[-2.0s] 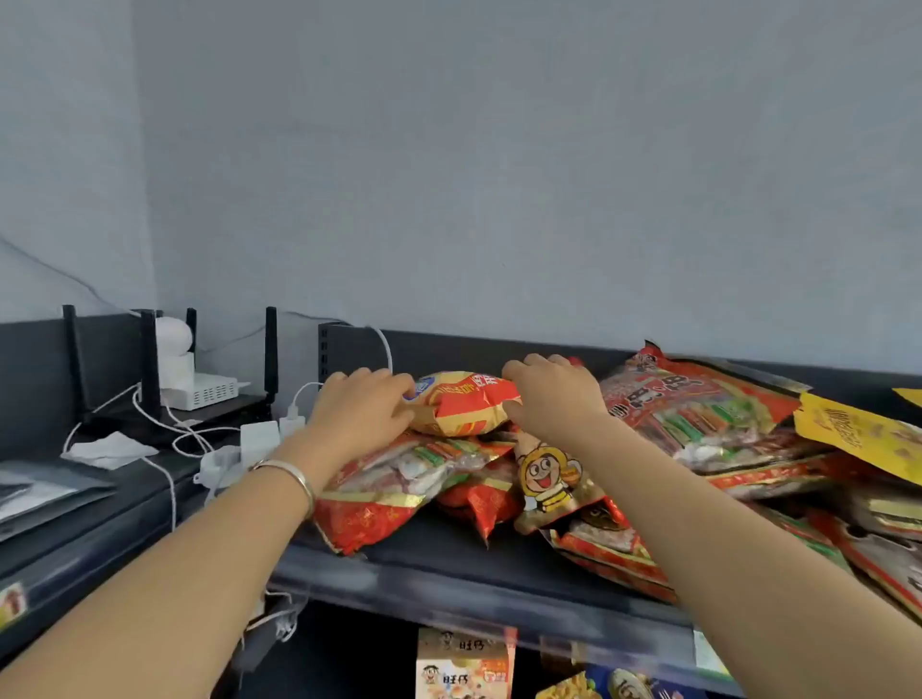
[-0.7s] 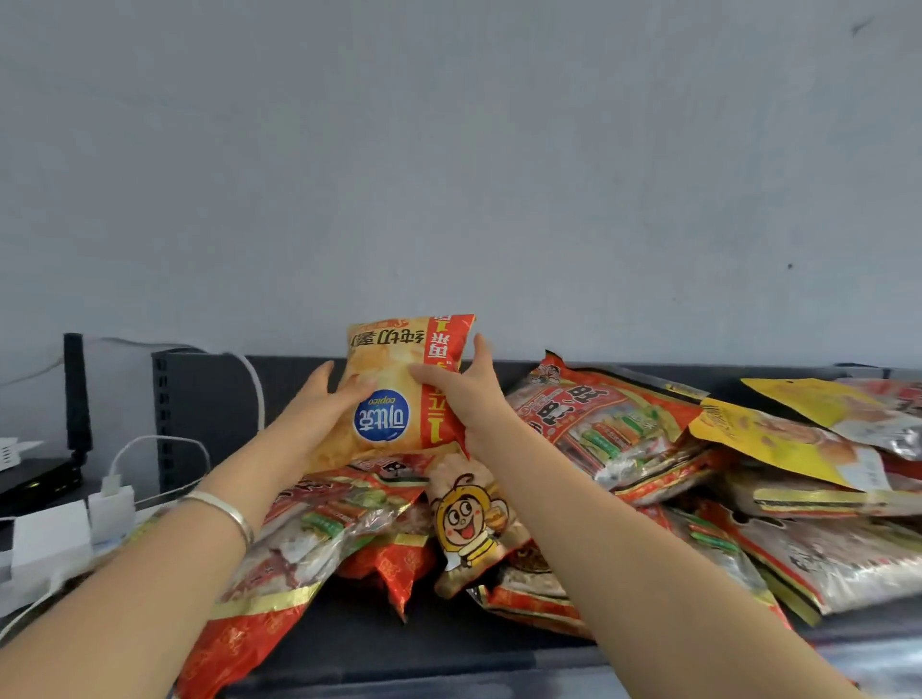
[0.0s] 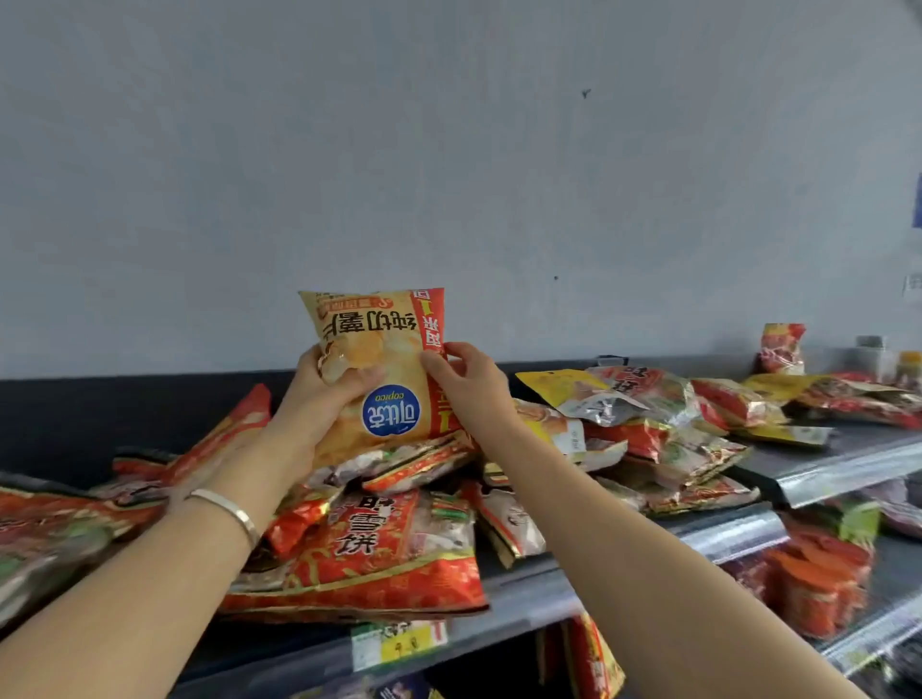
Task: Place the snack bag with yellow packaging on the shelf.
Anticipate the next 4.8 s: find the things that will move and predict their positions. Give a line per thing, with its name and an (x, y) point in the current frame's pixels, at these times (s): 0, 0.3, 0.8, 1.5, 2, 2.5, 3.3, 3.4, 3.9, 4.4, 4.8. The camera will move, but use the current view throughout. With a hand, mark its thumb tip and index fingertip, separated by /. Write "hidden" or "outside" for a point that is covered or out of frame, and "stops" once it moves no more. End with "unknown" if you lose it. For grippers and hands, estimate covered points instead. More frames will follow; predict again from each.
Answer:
orange-yellow potato chip bag: (382, 372) (513, 367) (696, 377) (804, 389) (768, 404) (747, 411) (739, 420) stops
yellow herbal walnut pouch: hidden hidden hidden hidden hidden (807, 437) (803, 439) (804, 439) (823, 436) (854, 438) (894, 437)
left hand: (387, 367)/(348, 342) (530, 369)/(470, 333) (707, 363)/(670, 341) (794, 381)/(763, 355) (775, 367)/(716, 347) (746, 380)/(702, 351) (823, 420)/(803, 403) (822, 425)/(800, 414) (813, 429)/(793, 414) (833, 421)/(811, 416) (852, 402)/(834, 400)
right hand: (423, 345)/(437, 343) (583, 354)/(575, 358) (706, 393)/(720, 380) (818, 393)/(840, 385) (787, 398)/(793, 388) (791, 397)/(784, 406) (800, 427)/(804, 426) (801, 430)/(815, 428) (823, 421)/(835, 415) (867, 416)/(863, 416) (892, 412)/(903, 413)

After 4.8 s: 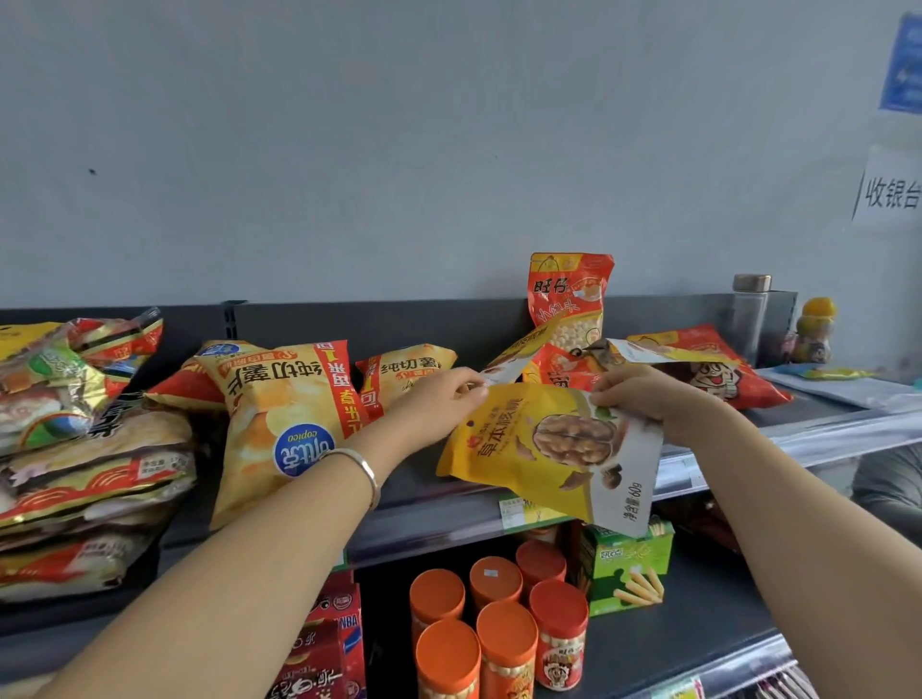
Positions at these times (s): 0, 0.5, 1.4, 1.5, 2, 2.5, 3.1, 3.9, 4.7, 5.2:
yellow herbal walnut pouch: (555, 450) (546, 347) (432, 289) (432, 289) (402, 260) (419, 276) (459, 294) (494, 320) (481, 345) (488, 347)
yellow walnut pouch: (527, 350) (523, 352) (514, 355) (510, 356) (472, 324) (478, 338) (432, 308) stops
left hand: (487, 386)/(489, 379) (498, 352)/(437, 330) (423, 307)/(399, 282) (423, 305)/(398, 281) (398, 283)/(368, 260) (410, 297)/(383, 271) (449, 311)/(424, 284) (460, 354)/(448, 363) (440, 345)/(432, 356) (440, 339)/(429, 350)
right hand: (594, 403)/(598, 406) (608, 346)/(607, 350) (533, 348)/(544, 350) (537, 345)/(537, 346) (497, 320)/(490, 308) (506, 323)/(494, 310) (508, 279)/(507, 275) (532, 308)/(526, 303) (514, 316)/(525, 300) (505, 323)/(509, 310)

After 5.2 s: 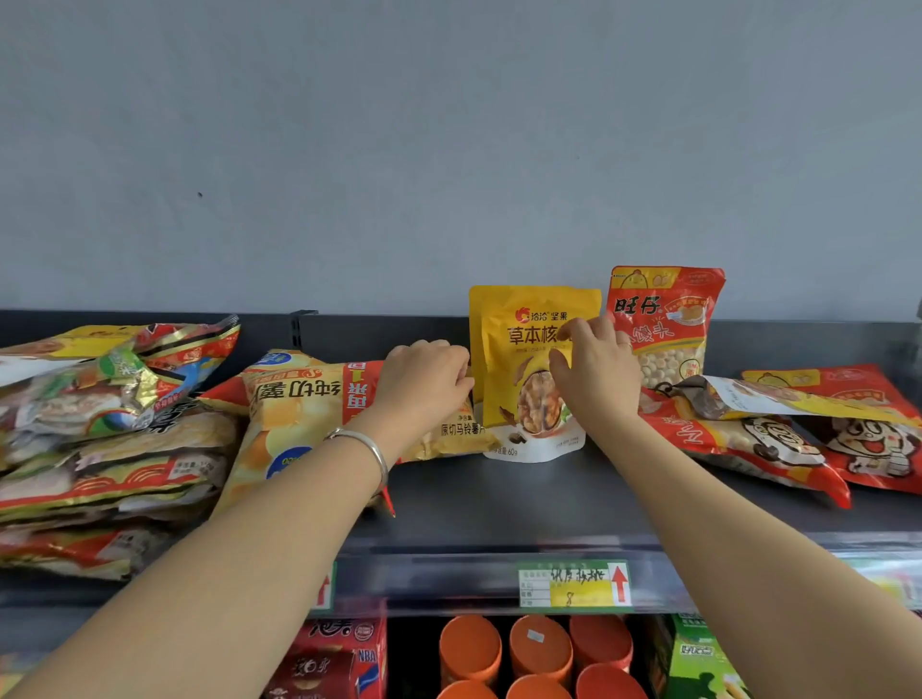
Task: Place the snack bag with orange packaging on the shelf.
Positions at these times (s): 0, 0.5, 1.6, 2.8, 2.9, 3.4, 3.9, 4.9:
orange-yellow potato chip bag: (300, 429) (300, 429) (328, 454) (359, 445) (362, 443) (334, 426) (309, 377) (245, 347)
orange-yellow potato chip bag: (252, 379) hidden (288, 369) (351, 348) (351, 347) (359, 359) stops
left hand: (474, 363)/(460, 374) (289, 369)/(289, 351) (281, 368)/(250, 355) (335, 320)/(352, 301) (335, 319)/(350, 301) (313, 324)/(302, 298) (276, 327)/(291, 338) (276, 341)/(278, 248)
right hand: (559, 348)/(566, 333) (389, 359)/(397, 348) (335, 362)/(361, 379) (381, 343)/(391, 352) (379, 342)/(389, 352) (381, 322)/(387, 334) (416, 293)/(408, 316) (255, 325)/(308, 297)

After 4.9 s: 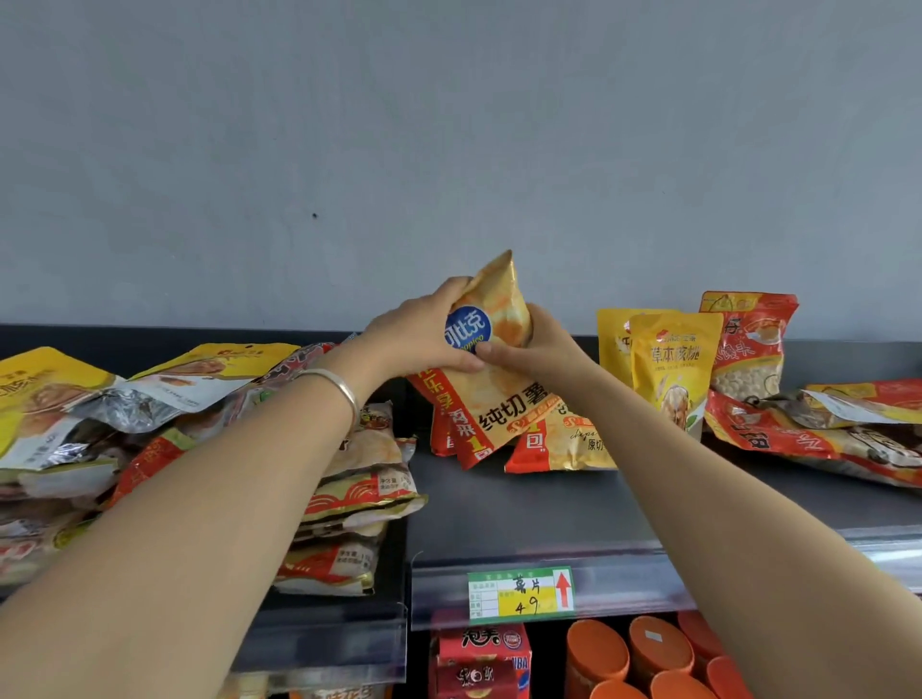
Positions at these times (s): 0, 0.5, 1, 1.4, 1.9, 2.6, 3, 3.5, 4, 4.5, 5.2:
orange-yellow potato chip bag: (486, 368) (493, 387) (456, 362) (453, 366) (454, 366) (450, 382) (451, 383) (477, 391) (485, 402) (473, 392) (473, 392)
orange-yellow potato chip bag: (562, 437) (562, 437) (562, 437) (575, 425) (569, 427) (578, 441) (569, 457) (598, 473) (603, 474) (623, 472) (634, 418)
left hand: (487, 362)/(472, 275) (466, 350)/(389, 336) (456, 337)/(409, 326) (453, 334)/(405, 322) (453, 335)/(404, 322) (445, 346)/(397, 334) (442, 346)/(393, 335) (462, 359)/(413, 336) (470, 373)/(420, 346) (561, 408)/(548, 399) (616, 418)/(577, 378)
right hand: (468, 347)/(490, 319) (509, 332)/(516, 351) (541, 357)/(540, 353) (525, 388)/(536, 388) (539, 392)/(535, 384) (521, 398)/(535, 402) (518, 405)/(537, 410) (540, 422)/(544, 413) (555, 416)/(553, 405) (615, 392)/(611, 392) (631, 412)/(627, 411)

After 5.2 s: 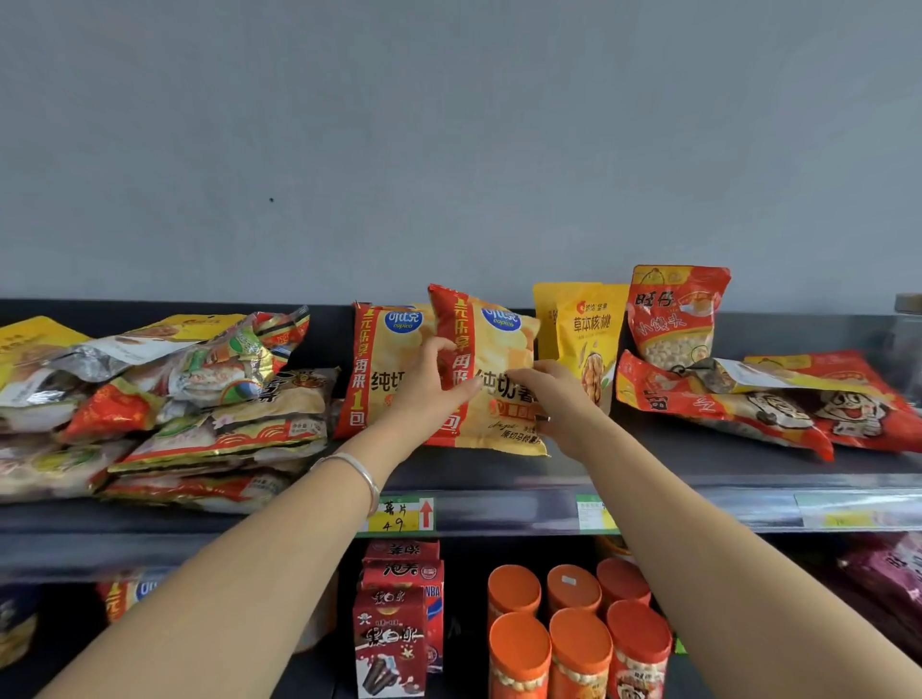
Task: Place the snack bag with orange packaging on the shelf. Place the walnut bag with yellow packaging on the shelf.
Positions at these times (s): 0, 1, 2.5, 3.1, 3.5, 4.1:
orange-yellow potato chip bag: (490, 372) (433, 408) (434, 415) (456, 395) stops
yellow herbal walnut pouch: (588, 346) (583, 352) (577, 349) (556, 345) stops
left hand: (481, 373)/(457, 339) (463, 355)/(449, 306) (462, 354)/(468, 342) (89, 372)/(107, 358) outside outside
right hand: (507, 371)/(513, 371) (539, 362)/(561, 353) (526, 367)/(527, 355) (235, 345)/(238, 325) (97, 367)/(105, 354) (55, 329)/(73, 325)

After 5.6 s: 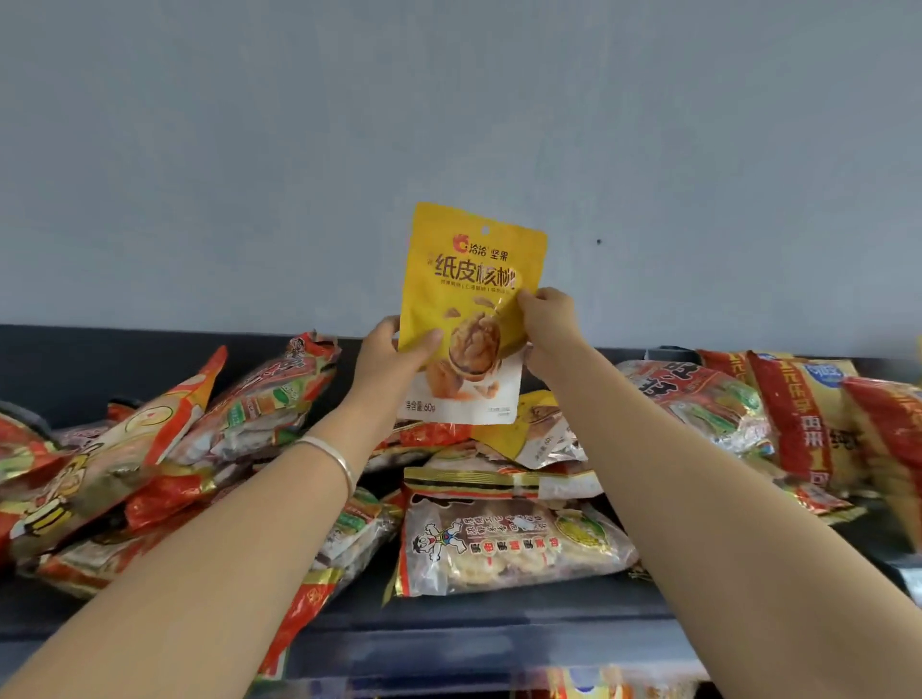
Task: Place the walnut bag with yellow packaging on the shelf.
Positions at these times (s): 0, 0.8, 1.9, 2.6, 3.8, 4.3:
yellow walnut pouch: (468, 314) (463, 337) (496, 322) (740, 306) outside outside
yellow walnut pouch: (536, 429) (543, 434) (585, 374) outside outside outside
left hand: (437, 329)/(426, 317) (428, 325)/(440, 339) (445, 313)/(455, 342) (717, 302)/(740, 327) outside outside
right hand: (522, 294)/(517, 304) (523, 415)/(547, 388) (638, 339)/(619, 330) outside outside outside

